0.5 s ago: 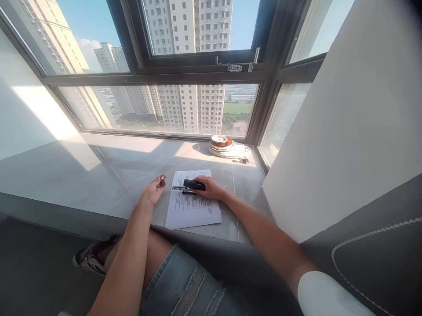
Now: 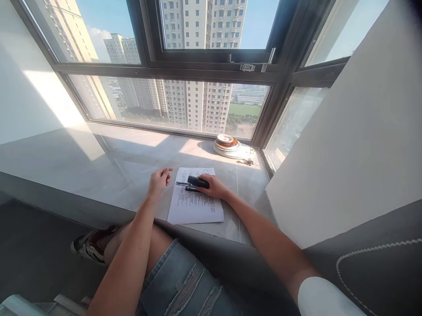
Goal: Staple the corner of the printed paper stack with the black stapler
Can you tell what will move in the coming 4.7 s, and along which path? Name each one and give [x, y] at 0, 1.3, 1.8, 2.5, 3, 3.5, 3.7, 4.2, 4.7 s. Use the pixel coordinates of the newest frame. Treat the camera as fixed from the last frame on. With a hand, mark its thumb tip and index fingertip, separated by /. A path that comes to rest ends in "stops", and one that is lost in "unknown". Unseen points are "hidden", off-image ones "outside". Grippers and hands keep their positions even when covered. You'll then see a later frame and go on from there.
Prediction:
black stapler: [197, 184] [197, 184] [197, 184] [197, 184] [197, 184] [197, 184] [198, 184] [192, 187] [209, 199]
printed paper stack: [196, 197] [196, 197] [196, 197] [196, 197] [196, 197] [196, 197] [198, 197] [197, 201] [213, 211]
left hand: [171, 168]/[173, 170] [184, 184]/[186, 182] [182, 184]/[184, 182] [181, 179]/[180, 174] [184, 184]/[187, 183] [180, 184]/[182, 182] [180, 186]/[181, 182] [184, 185]/[183, 180] [171, 175]/[172, 175]
right hand: [196, 189]/[195, 182] [197, 189]/[196, 183] [197, 189]/[196, 183] [197, 189]/[196, 183] [197, 189]/[195, 183] [197, 189]/[195, 183] [197, 189]/[197, 183] [191, 194]/[191, 187] [206, 204]/[208, 197]

